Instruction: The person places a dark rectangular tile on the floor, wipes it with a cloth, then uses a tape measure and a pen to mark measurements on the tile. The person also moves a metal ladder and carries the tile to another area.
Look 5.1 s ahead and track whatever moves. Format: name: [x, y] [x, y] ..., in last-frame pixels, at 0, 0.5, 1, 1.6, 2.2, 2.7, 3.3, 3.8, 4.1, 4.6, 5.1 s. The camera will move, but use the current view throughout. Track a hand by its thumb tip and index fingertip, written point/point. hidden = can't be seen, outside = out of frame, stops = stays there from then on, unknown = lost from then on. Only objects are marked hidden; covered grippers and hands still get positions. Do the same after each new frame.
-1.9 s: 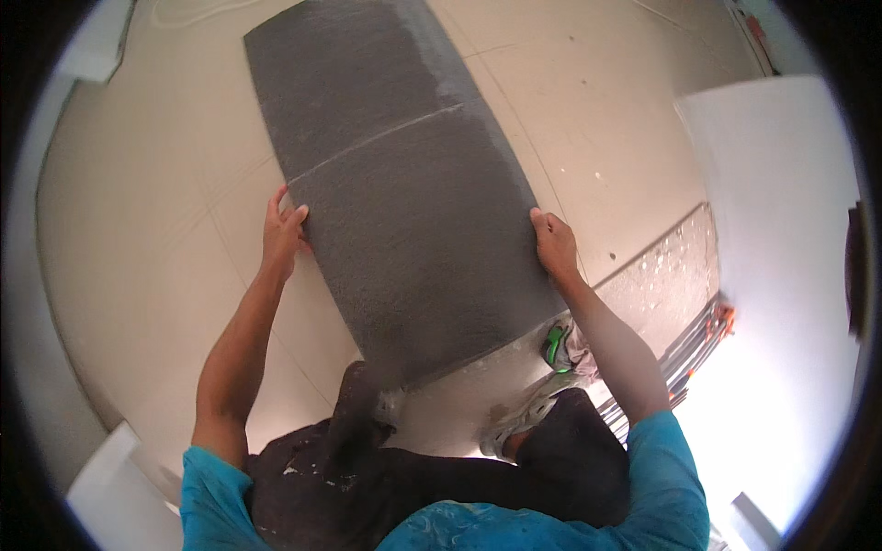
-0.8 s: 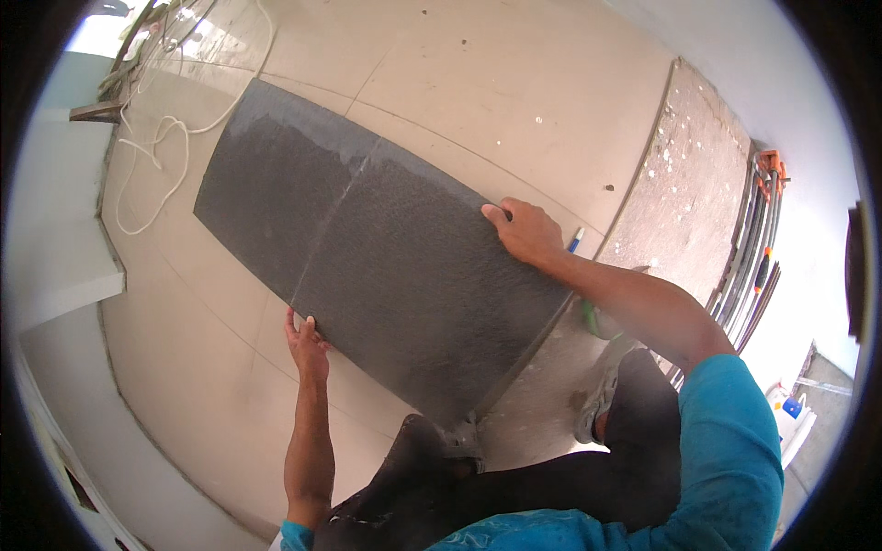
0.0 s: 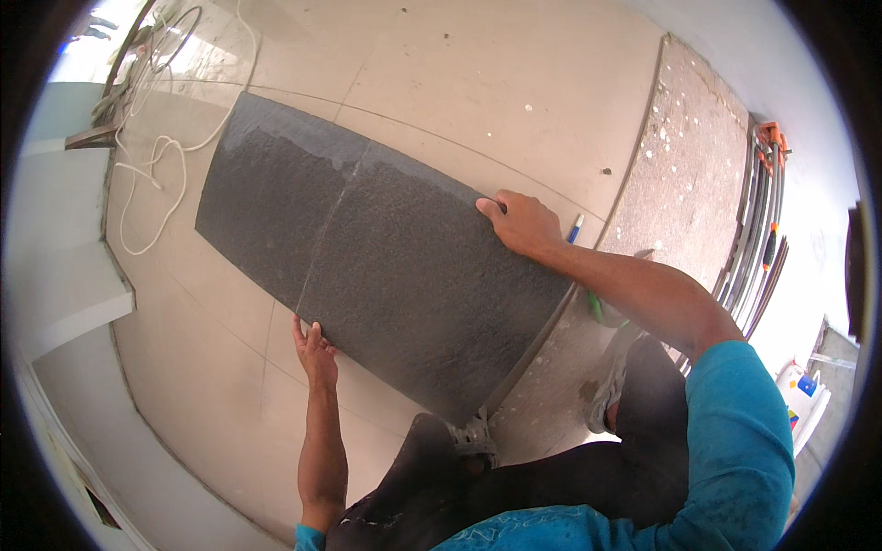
dark gray slate tile with damp edge: [426, 277] [427, 278] [413, 276] [382, 249] [345, 232] [347, 229] [342, 225] [310, 205] [294, 193] [298, 181] [287, 190]
left hand: [316, 322]/[297, 314] [317, 322]/[299, 314] [309, 335]/[315, 326] [327, 348]/[342, 337] [296, 323]/[309, 319] [299, 319]/[314, 320] [304, 319]/[309, 319] [270, 305]/[272, 299] [253, 290]/[257, 289] [252, 266]/[255, 271] [246, 274]/[248, 273]
right hand: [483, 203]/[501, 214] [484, 201]/[502, 211] [483, 190]/[501, 205] [428, 164]/[451, 175] [375, 152]/[396, 157] [450, 159]/[468, 144] [428, 254]/[443, 246] [390, 221]/[399, 213] [355, 198]/[366, 185] [357, 203]/[358, 200] [366, 225]/[363, 217]

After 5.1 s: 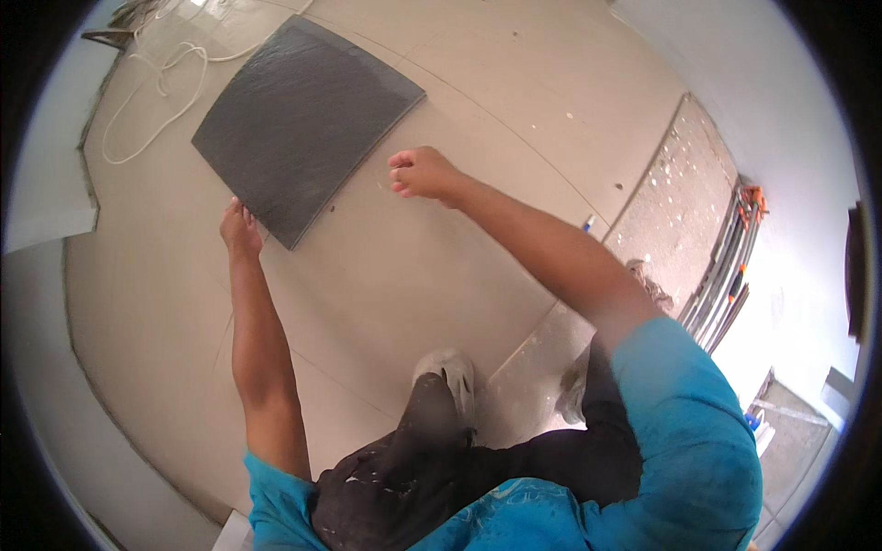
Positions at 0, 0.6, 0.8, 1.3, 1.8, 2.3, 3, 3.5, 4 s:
crumpled pinkish cloth: [649, 284] [618, 286] [650, 286] [540, 264] [515, 281] [528, 281] [528, 281] hidden hidden
blue and white pen: [587, 225] [587, 225] [587, 225] [581, 249] [623, 255] hidden hidden hidden hidden
left hand: [236, 199]/[236, 200] [445, 187]/[435, 165] [567, 263]/[568, 231] [518, 265]/[523, 255] [504, 290]/[521, 276] [407, 273]/[396, 263] [237, 525]/[241, 521] unknown
right hand: [395, 172]/[390, 165] [608, 309]/[612, 272] [634, 289]/[634, 268] [584, 268]/[572, 245] [641, 266]/[638, 248] [623, 254]/[638, 226] [825, 388]/[812, 368] unknown

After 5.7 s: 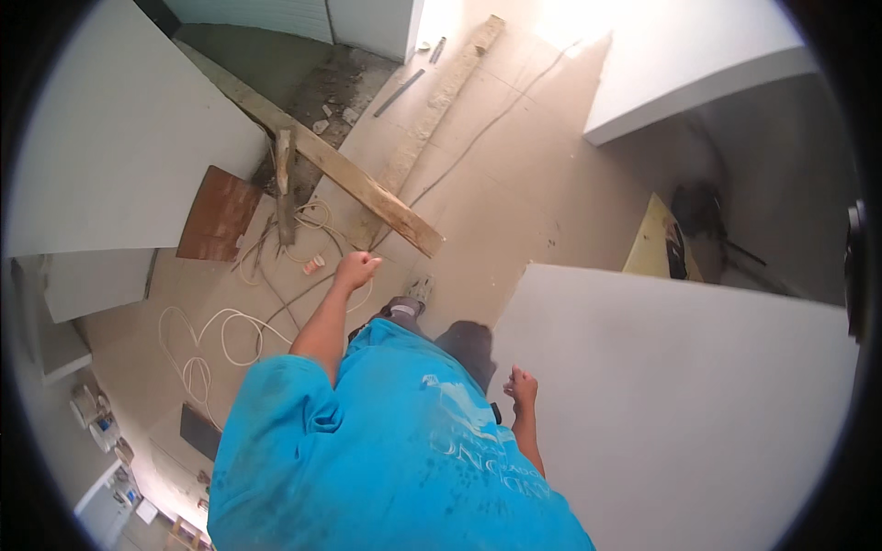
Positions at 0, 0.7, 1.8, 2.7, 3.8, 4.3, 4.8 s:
left hand: [371, 265]/[363, 270] [402, 205]/[400, 210] outside unknown
right hand: [517, 361]/[512, 371] [584, 190]/[586, 200] [425, 28]/[434, 33] [317, 19]/[326, 20] [277, 21]/[286, 18] [248, 58]/[256, 51] [256, 90]/[257, 83]

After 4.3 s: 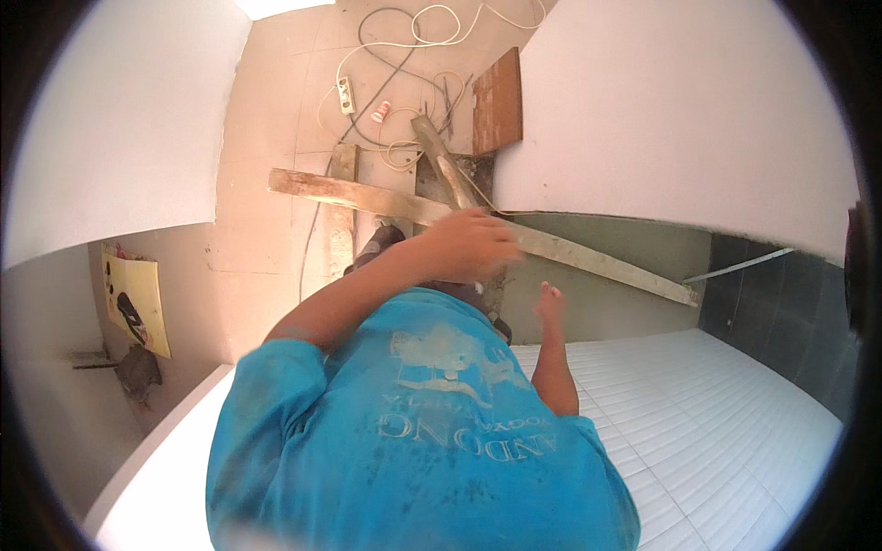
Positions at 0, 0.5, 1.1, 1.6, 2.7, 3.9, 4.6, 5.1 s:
dark gray tile with brown back: [498, 103] [498, 103] [498, 103] [495, 120] [476, 109] [443, 81] [350, 99] [335, 101]
left hand: [495, 268]/[507, 259] [263, 198]/[262, 195] [267, 168]/[258, 180] [240, 9]/[234, 20] outside outside outside outside
right hand: [541, 282]/[539, 296] [503, 243]/[509, 253] [488, 107]/[485, 117] [515, 128]/[502, 127] [488, 118]/[480, 118] [440, 78]/[442, 88] [346, 94]/[355, 100] [316, 112]/[323, 120]

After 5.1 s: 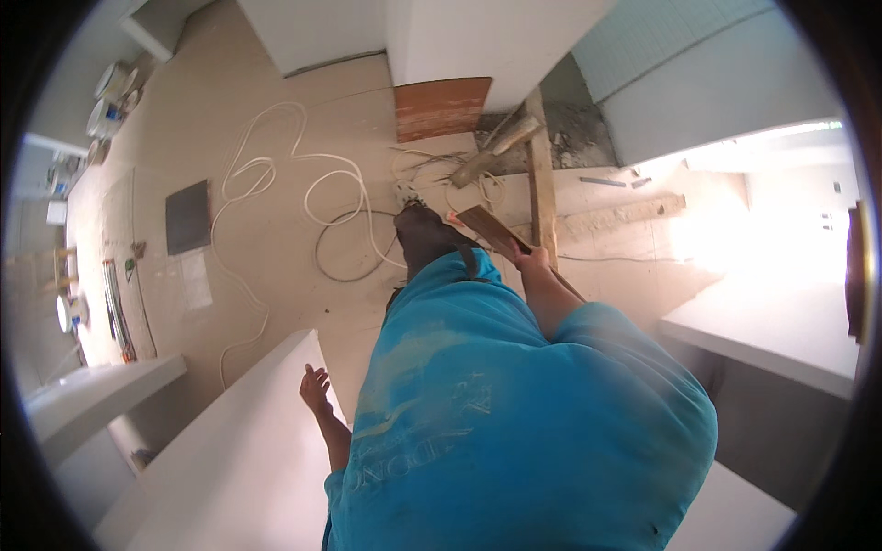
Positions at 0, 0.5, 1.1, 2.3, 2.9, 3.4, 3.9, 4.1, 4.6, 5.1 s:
dark gray tile with brown back: [510, 247] [505, 230] [507, 221] [531, 252] [529, 268] [501, 229] [408, 195] [361, 177] [207, 164] [92, 222]
left hand: [314, 360]/[327, 365] [358, 388]/[369, 386] [350, 383]/[361, 382] [327, 372]/[334, 371] [321, 351]/[330, 354] [331, 361]/[341, 361] [258, 309]/[268, 307] [231, 317]/[240, 315] [167, 329]/[174, 325] [104, 269]/[112, 264]
right hand: [546, 246]/[545, 242] [540, 253]/[524, 235] [560, 227]/[534, 232] [553, 255]/[550, 257] [554, 279]/[550, 288] [530, 241]/[532, 238] [451, 184]/[446, 189] [403, 157]/[401, 167] [227, 143]/[230, 147] [95, 193]/[100, 192]

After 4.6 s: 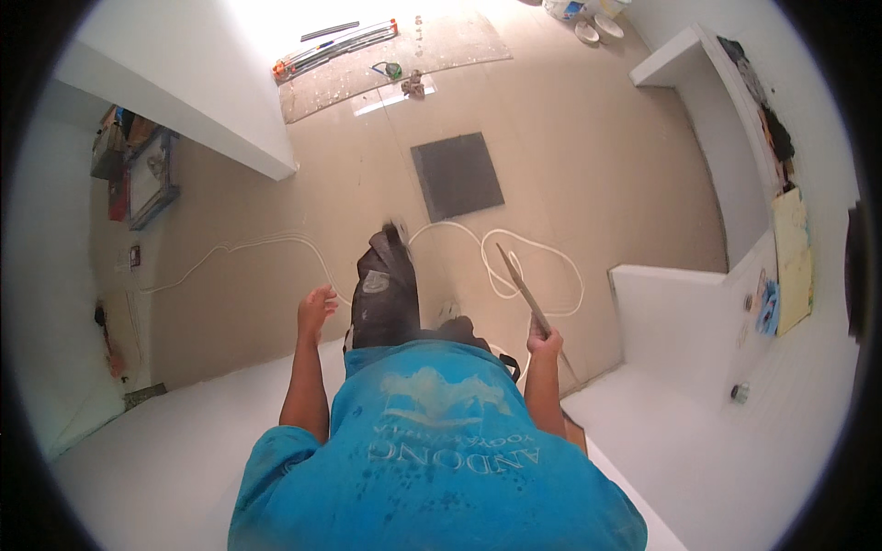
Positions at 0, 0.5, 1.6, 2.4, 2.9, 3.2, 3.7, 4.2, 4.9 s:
dark gray tile with brown back: [532, 306] [456, 78] [391, 5] [329, 53] [327, 72] [332, 84] [338, 96] stops
crumpled pinkish cloth: [413, 87] [413, 87] [413, 87] [413, 87] [413, 87] [413, 87] [413, 87] [413, 87] [398, 52]
left hand: [325, 286]/[332, 285] [385, 130]/[393, 131] [401, 21]/[404, 23] [352, 60]/[350, 64] [346, 79]/[341, 81] [357, 87]/[352, 92] [363, 93]/[363, 96] [366, 96]/[368, 100] [361, 103]/[360, 109]
right hand: [551, 325]/[545, 317] [513, 103]/[511, 104] [404, 16]/[407, 22] [390, 26]/[393, 31] [375, 40]/[375, 44] [369, 37]/[367, 40] [362, 34]/[358, 36] [400, 48]/[399, 52] [394, 55]/[396, 62]

